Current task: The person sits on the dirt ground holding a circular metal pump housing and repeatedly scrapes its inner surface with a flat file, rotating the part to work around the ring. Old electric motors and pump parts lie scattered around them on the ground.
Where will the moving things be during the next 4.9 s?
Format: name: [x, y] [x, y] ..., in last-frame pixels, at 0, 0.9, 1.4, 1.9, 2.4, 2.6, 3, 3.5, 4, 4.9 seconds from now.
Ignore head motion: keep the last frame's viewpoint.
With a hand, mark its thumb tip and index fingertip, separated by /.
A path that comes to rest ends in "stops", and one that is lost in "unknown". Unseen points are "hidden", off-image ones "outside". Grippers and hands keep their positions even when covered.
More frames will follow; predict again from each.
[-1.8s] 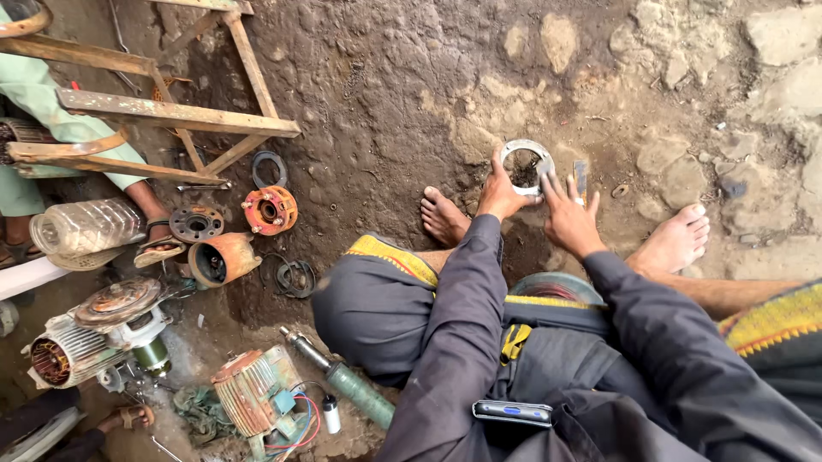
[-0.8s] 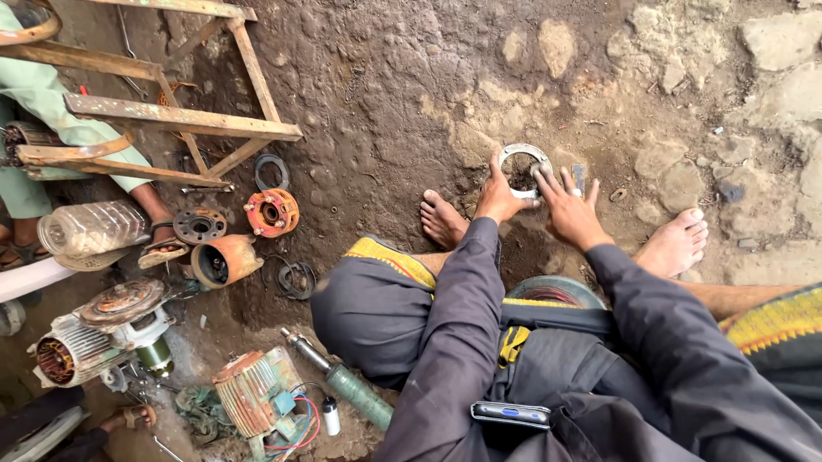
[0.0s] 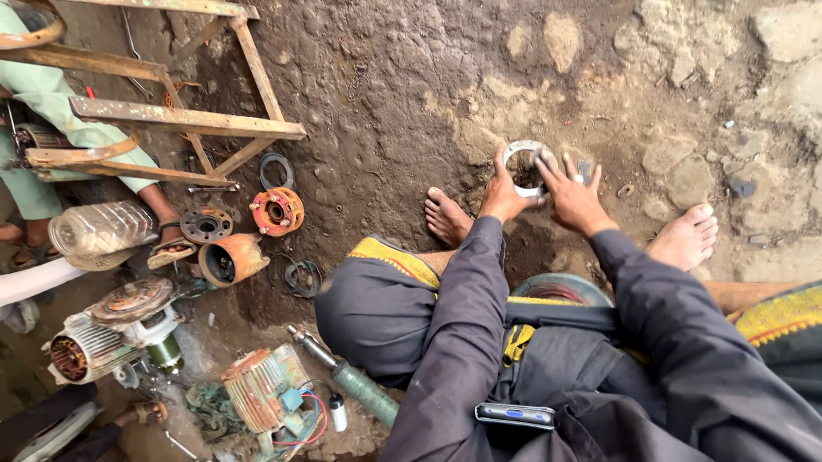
small dark piece of sandpaper: [543, 157] [555, 169] [556, 171] [559, 159] [560, 170] [556, 173] [559, 172] [557, 174] [556, 172] [549, 169]
right hand: [557, 212]/[536, 160] [559, 225]/[556, 166] [554, 196]/[554, 153] [552, 190]/[559, 151] [557, 199]/[555, 157] [556, 198]/[553, 155] [554, 201]/[553, 159] [551, 203]/[552, 163] [548, 212]/[555, 172] [548, 214]/[547, 171]

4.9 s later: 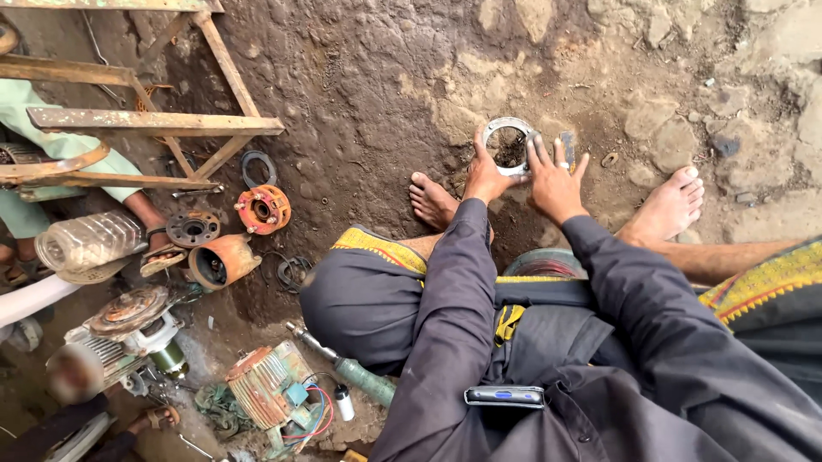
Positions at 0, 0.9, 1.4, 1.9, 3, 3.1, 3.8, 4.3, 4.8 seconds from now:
left hand: [534, 175]/[475, 115] [532, 178]/[472, 117] [534, 178]/[474, 117] [532, 178]/[474, 121] [533, 178]/[472, 117] [533, 179]/[473, 118] [533, 178]/[474, 119] [535, 172]/[477, 108] [522, 187]/[476, 122]
right hand: [536, 188]/[531, 145] [541, 191]/[526, 147] [544, 187]/[522, 145] [541, 189]/[521, 147] [537, 206]/[532, 151] [537, 205]/[535, 148] [532, 186]/[540, 135] [539, 143]/[539, 118] [551, 151]/[554, 114]

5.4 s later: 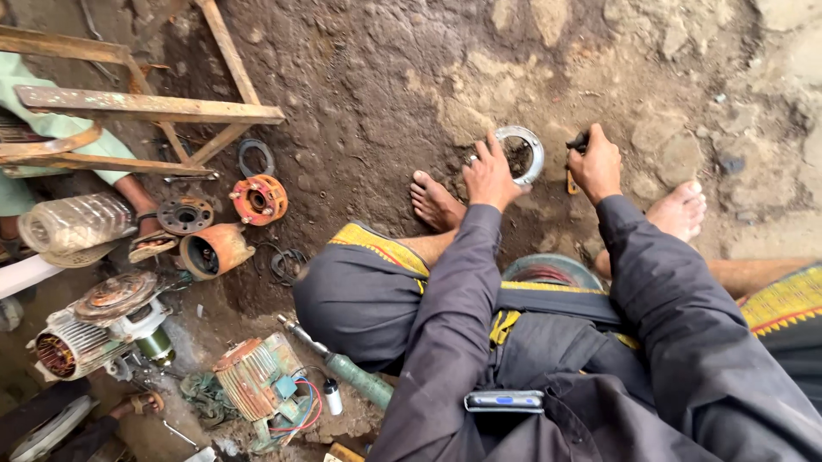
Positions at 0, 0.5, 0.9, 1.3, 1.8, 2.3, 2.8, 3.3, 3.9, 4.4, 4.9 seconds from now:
silver metal ring: [516, 155] [528, 159] [529, 172] [530, 151] [530, 160] [536, 166] [522, 170] [527, 164] [539, 163] stops
small dark piece of sandpaper: [578, 141] [593, 142] [581, 160] [589, 158] [572, 164] [571, 178] [546, 182] [549, 179] [573, 167] [573, 164] [570, 161]
left hand: [530, 191]/[483, 128] [537, 204]/[513, 124] [542, 207]/[516, 131] [561, 178]/[515, 119] [557, 186]/[516, 128] [540, 186]/[527, 124] [546, 195]/[503, 133] [547, 183]/[513, 121] [548, 178]/[532, 122] [548, 194]/[535, 128] [542, 197]/[534, 133]
right hand: [571, 143]/[582, 137] [591, 144]/[588, 133] [586, 170]/[577, 154] [589, 171]/[586, 150] [579, 190]/[571, 156] [573, 193]/[574, 166] [553, 192]/[557, 164] [541, 183]/[558, 159] [568, 174]/[583, 152] [567, 168]/[570, 170] [566, 168]/[573, 167]

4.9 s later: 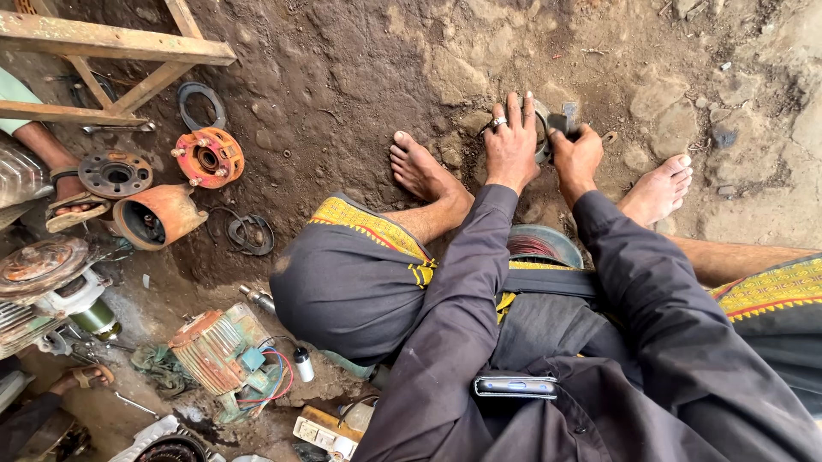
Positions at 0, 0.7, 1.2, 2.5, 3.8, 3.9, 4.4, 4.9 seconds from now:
small dark piece of sandpaper: [557, 124] [551, 127] [549, 120] [555, 131] [547, 125] [548, 139] [550, 130] [548, 126]
left hand: [526, 162]/[525, 92] [525, 155]/[524, 93] [520, 155]/[522, 91] [527, 161]/[526, 92] [522, 147]/[523, 89] [528, 154]/[525, 94] [529, 145]/[526, 87] [519, 153]/[524, 90]

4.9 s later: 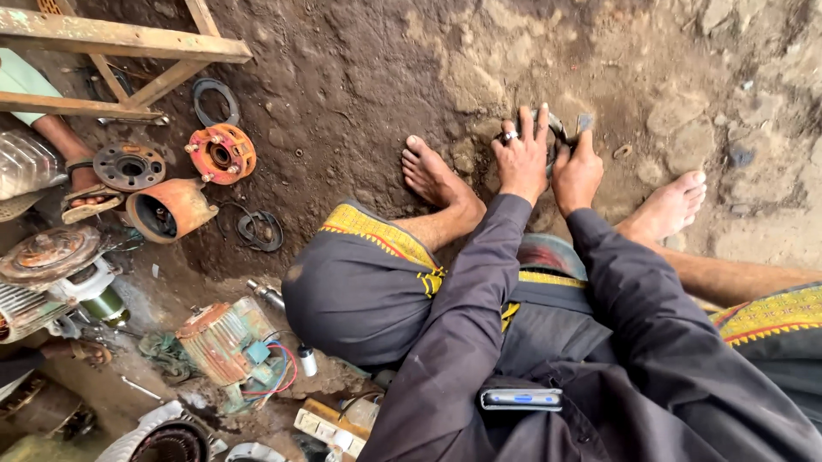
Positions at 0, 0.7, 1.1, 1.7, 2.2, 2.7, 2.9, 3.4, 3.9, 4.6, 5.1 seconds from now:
small dark piece of sandpaper: [563, 135] [567, 129] [571, 127] [606, 130] [570, 132] [549, 135] [538, 138] hidden hidden hidden hidden
left hand: [531, 161]/[540, 98] [548, 154]/[544, 94] [534, 161]/[542, 96] [535, 173]/[535, 89] [511, 168]/[525, 90] [520, 176]/[528, 93] [526, 181]/[529, 94] [528, 184]/[535, 94] stops
right hand: [563, 145]/[573, 139] [565, 139]/[578, 141] [562, 133]/[576, 132] [602, 125]/[604, 129] [565, 137]/[565, 130] [549, 142]/[541, 132] [547, 141]/[535, 138] [553, 145]/[537, 136] [557, 147]/[537, 136] [558, 152]/[539, 138] [551, 148]/[538, 139]

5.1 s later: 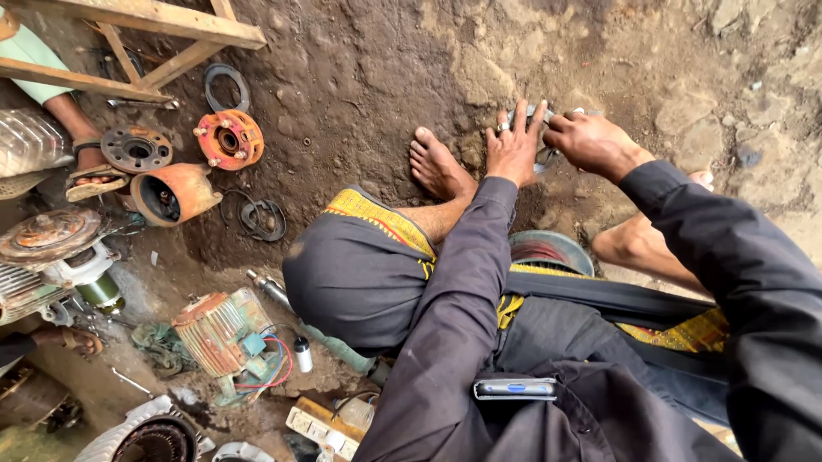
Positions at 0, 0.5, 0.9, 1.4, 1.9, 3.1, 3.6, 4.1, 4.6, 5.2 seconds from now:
small dark piece of sandpaper: hidden hidden hidden hidden [557, 127] [586, 136] [570, 141] [575, 142] [578, 153] [572, 150]
right hand: [558, 147]/[545, 138] [560, 150]/[545, 142] [562, 155]/[546, 145] [564, 157]/[546, 144] [570, 124]/[556, 124] [579, 139]/[579, 143] [569, 141]/[572, 153] [571, 141]/[574, 152] [568, 146]/[582, 158] [564, 149]/[573, 153]

